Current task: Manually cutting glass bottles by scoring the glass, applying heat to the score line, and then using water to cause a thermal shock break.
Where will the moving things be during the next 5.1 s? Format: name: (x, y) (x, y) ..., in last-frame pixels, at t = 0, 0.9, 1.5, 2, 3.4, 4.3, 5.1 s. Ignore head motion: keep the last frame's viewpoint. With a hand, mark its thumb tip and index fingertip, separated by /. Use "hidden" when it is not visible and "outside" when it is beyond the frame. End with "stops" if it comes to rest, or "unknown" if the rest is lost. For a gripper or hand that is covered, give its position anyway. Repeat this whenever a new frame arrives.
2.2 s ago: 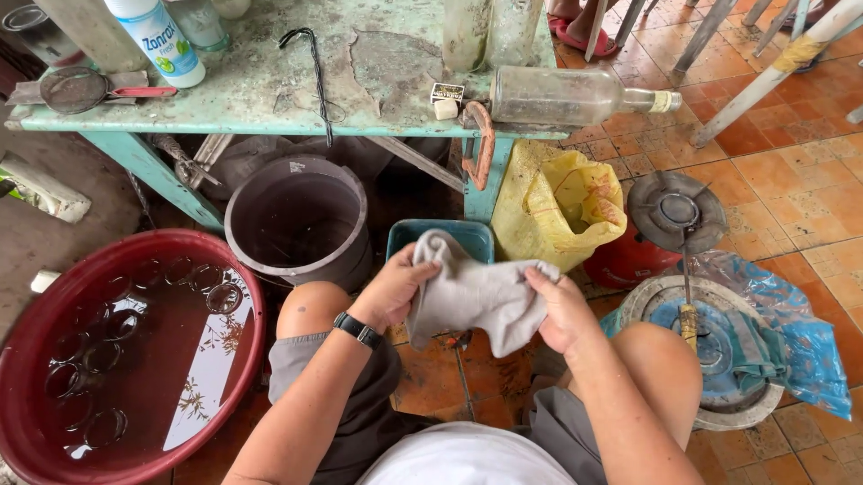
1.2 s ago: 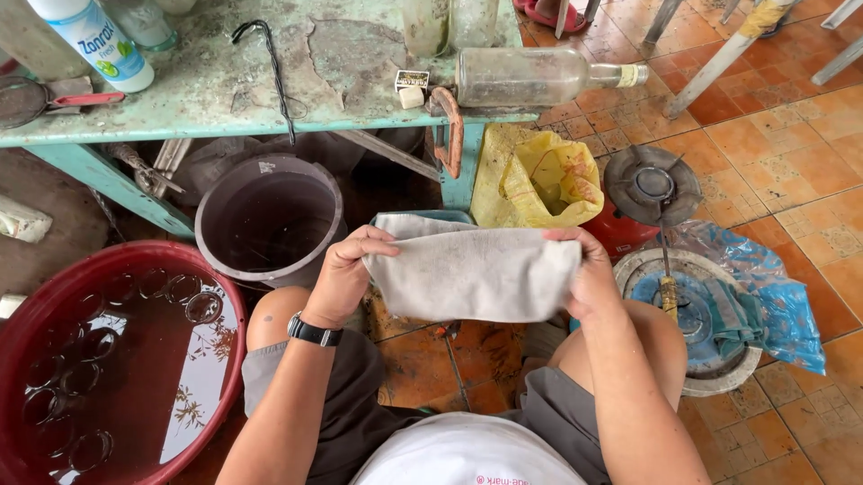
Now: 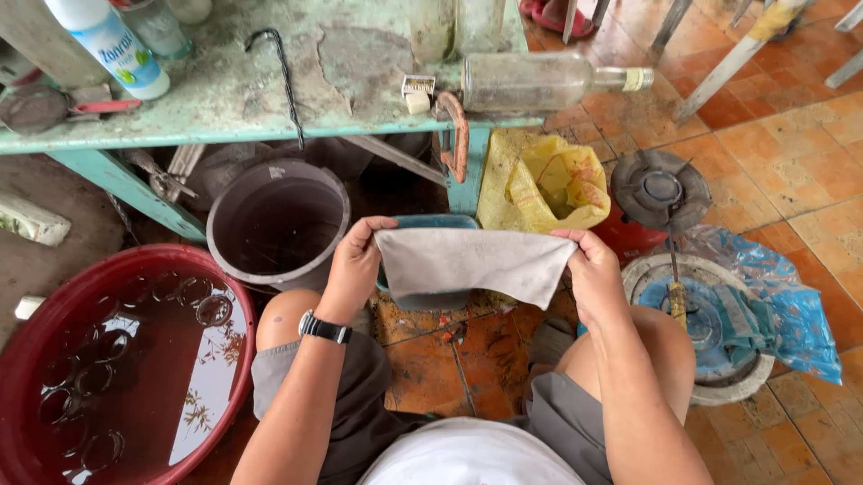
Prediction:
grey cloth: (472, 263) (479, 280) (391, 194) (360, 99) stops
black twisted wire hook: (287, 82) (287, 82) (287, 82) (287, 82) (287, 82) (287, 82) (264, 73)
left hand: (379, 231)/(395, 224) (455, 262)/(458, 235) (383, 172)/(384, 166) (284, 61)/(279, 57) (359, 257)/(355, 242) (315, 201)/(313, 194) (249, 149)/(234, 137)
right hand: (567, 243)/(555, 233) (487, 267)/(487, 250) (494, 263)/(478, 249) (489, 268)/(471, 260) (532, 252)/(525, 244) (544, 246)/(537, 239) (525, 248)/(516, 243)

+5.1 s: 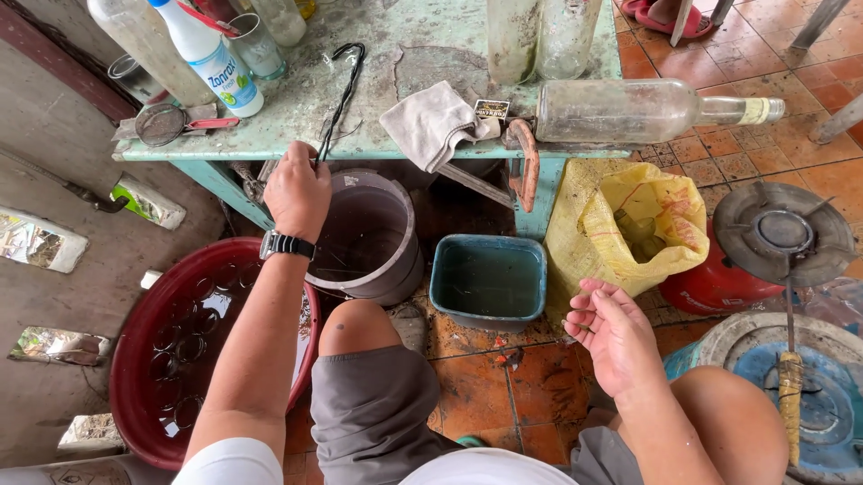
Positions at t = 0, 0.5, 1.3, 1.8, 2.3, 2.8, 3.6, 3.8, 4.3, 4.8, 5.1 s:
small mesh strainer with red handle: (175, 125) (175, 125) (175, 125) (175, 125) (175, 125) (175, 125) (158, 122) (161, 126) (205, 116) (367, 249) (445, 294)
black twisted wire hook: (343, 98) (350, 86) (340, 118) stops
left hand: (325, 168)/(312, 157) (340, 144)/(335, 138) (504, 290)/(509, 291) (618, 242)/(620, 245) (569, 249)/(581, 235) (422, 207)/(428, 206) (209, 137)/(221, 118) (210, 137)/(232, 119) (192, 132)/(204, 115) (433, 296)/(436, 295) (507, 339)/(505, 346)
right hand: (595, 293)/(585, 285) (588, 293)/(578, 286) (616, 288)/(608, 280) (725, 296)/(726, 287) (715, 294)/(712, 286) (642, 288)/(637, 287) (562, 294)/(553, 293) (555, 299)/(546, 299) (541, 305)/(532, 305) (510, 329)/(502, 315) (514, 361)/(525, 353)

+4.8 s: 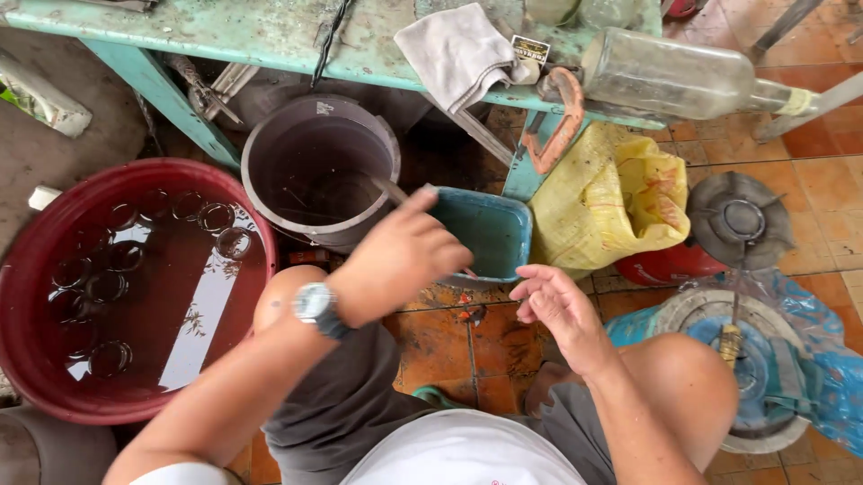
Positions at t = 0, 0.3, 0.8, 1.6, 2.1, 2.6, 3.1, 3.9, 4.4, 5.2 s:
small mesh strainer with red handle: (396, 194) (457, 254) (500, 263) (464, 217) (463, 212) (464, 210) (464, 201) (484, 212) (463, 244) (448, 234)
left hand: (458, 254)/(460, 253) (512, 302)/(509, 309) (506, 243)/(512, 247) (472, 211)/(467, 189) (480, 205)/(472, 185) (482, 204)/(466, 186) (475, 191)/(466, 154) (467, 163)/(457, 128) (461, 157)/(448, 121) (458, 153)/(446, 122)
right hand: (531, 294)/(517, 278) (524, 325)/(532, 317) (546, 297)/(547, 299) (554, 286)/(553, 286) (530, 292)/(529, 284) (522, 294)/(523, 284) (540, 280)/(537, 265) (530, 231)/(529, 235) (501, 252)/(505, 257) (475, 243)/(470, 244)

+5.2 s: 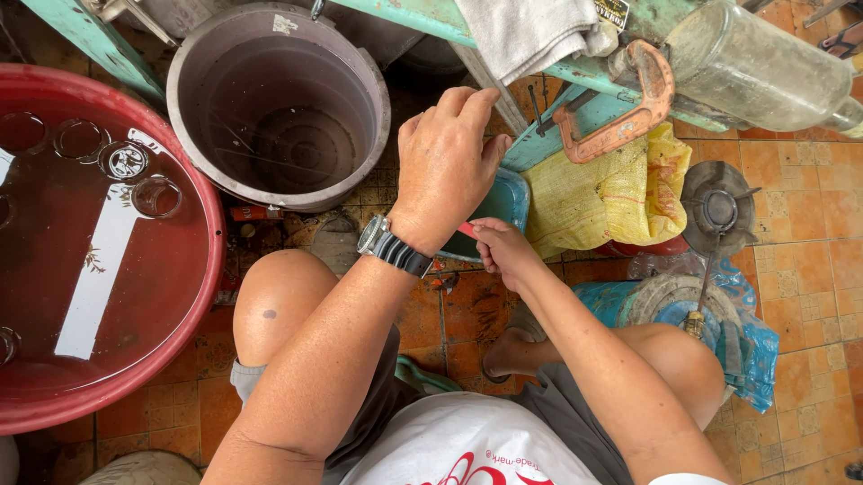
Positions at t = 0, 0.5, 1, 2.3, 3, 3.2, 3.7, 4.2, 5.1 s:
small mesh strainer with red handle: (467, 229) (485, 215) (503, 204) hidden (484, 247) (492, 258) (640, 220) (749, 180) (740, 171)
left hand: (502, 140)/(495, 98) (499, 136)/(492, 89) (498, 135)/(489, 88) (487, 130)/(478, 85) (495, 133)/(489, 86) (496, 133)/(490, 86) (499, 146)/(491, 102) (495, 153)/(488, 116) (494, 156)/(488, 125)
right hand: (478, 228)/(469, 225) (528, 242)/(525, 237) (536, 212)/(528, 214) (458, 202)/(476, 207) (536, 227)/(527, 232) (556, 238)/(543, 240) (699, 286)/(697, 267) (745, 256)/(747, 237) (719, 234)/(726, 211)

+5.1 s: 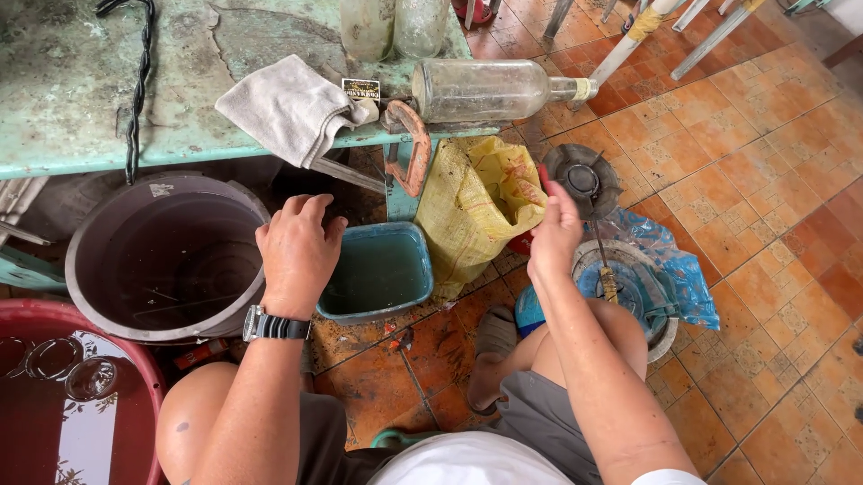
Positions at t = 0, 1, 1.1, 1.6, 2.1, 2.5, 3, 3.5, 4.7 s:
small mesh strainer with red handle: (535, 154) (512, 160) (545, 156) (518, 183) (539, 182) (456, 241) (396, 260) (313, 191) (299, 175)
left hand: (344, 221)/(328, 200) (345, 221)/(332, 205) (345, 221)/(333, 205) (346, 222)/(333, 205) (346, 223)/(335, 207) (347, 247)/(332, 235) (362, 272)/(346, 268) (355, 250)/(353, 245) (352, 233)/(345, 237)
right hand: (549, 204)/(546, 185) (552, 219)/(549, 199) (559, 220)/(556, 200) (566, 237)/(557, 225) (557, 243)/(551, 239) (507, 278)/(502, 273) (439, 286)/(445, 273) (344, 214)/(341, 210) (310, 220)/(306, 202)

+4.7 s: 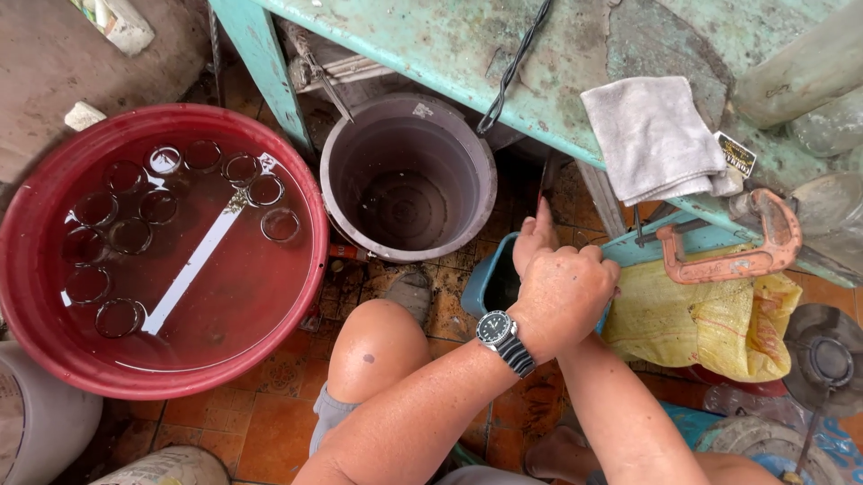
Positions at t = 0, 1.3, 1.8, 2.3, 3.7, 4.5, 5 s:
small mesh strainer with red handle: (546, 172) (560, 213) (690, 119) (464, 6) hidden hidden hidden
left hand: (601, 284)/(596, 286) (636, 270)/(637, 268) (675, 356)/(638, 329) (618, 310)/(618, 287) (603, 303)/(607, 296) (574, 274)/(565, 267) (561, 266)/(555, 257)
right hand: (526, 219)/(531, 199) (628, 291)/(621, 294) (749, 247)/(754, 218) (543, 64)/(525, 42) (594, 391)/(601, 387) (617, 416)/(618, 414) (622, 424)/(618, 413)

